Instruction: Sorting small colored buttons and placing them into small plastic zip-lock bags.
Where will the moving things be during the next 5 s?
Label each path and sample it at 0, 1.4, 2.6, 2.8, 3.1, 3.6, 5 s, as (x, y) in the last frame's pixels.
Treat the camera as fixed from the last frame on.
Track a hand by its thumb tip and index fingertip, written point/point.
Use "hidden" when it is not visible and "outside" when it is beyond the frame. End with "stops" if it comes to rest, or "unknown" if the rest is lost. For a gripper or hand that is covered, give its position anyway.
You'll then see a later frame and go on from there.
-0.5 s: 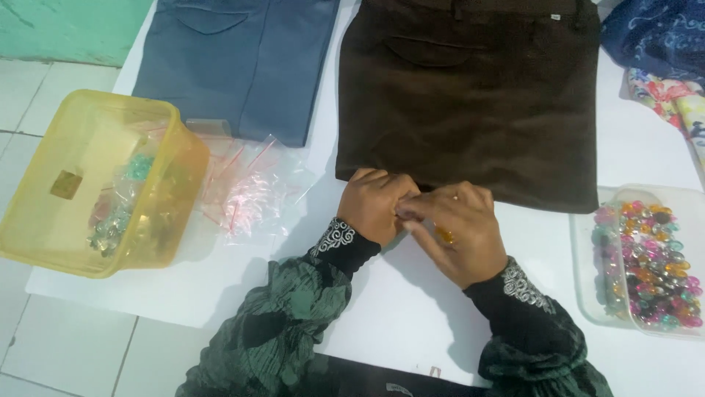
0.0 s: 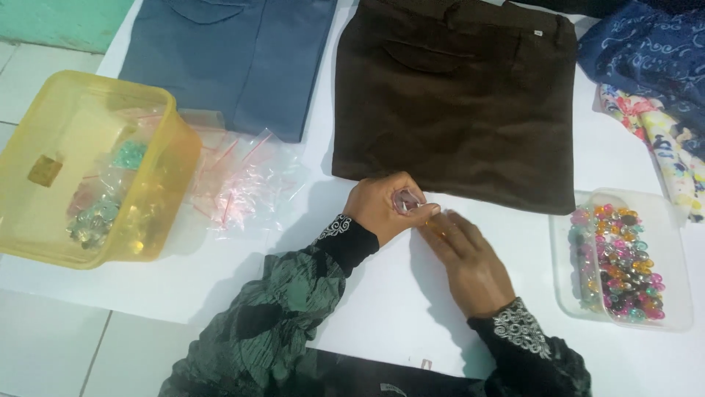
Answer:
orange button: hidden hidden (448, 237) (448, 237) (411, 204) hidden hidden
right hand: (438, 244)/(424, 229) (446, 197)/(438, 190) (456, 203)/(451, 193) (424, 199)/(422, 188) (405, 204)/(404, 191) (425, 260)/(435, 215) (415, 208)/(409, 198)

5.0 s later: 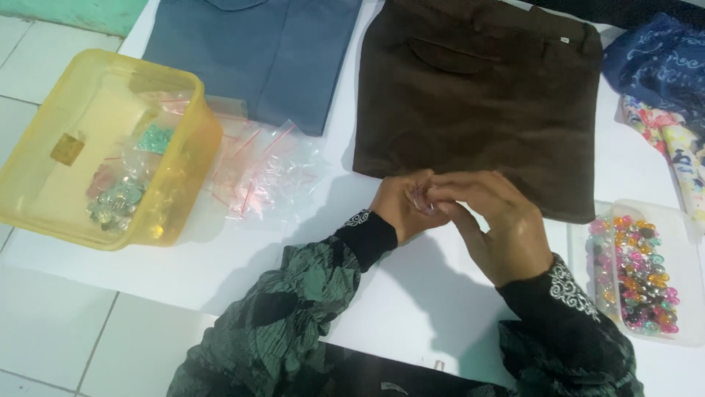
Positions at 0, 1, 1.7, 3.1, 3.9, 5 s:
small clear zip-lock bag: (422, 198) (449, 206) (468, 208) (469, 191) (448, 214) (109, 156)
left hand: (454, 213)/(424, 209) (455, 185)/(455, 186) (460, 223)/(463, 202) (468, 208)/(461, 187) (456, 193)/(456, 198) (98, 135)/(99, 113)
right hand: (438, 204)/(433, 194) (465, 200)/(464, 194) (486, 187)/(485, 190) (471, 197)/(469, 194) (475, 200)/(470, 206) (112, 150)/(94, 93)

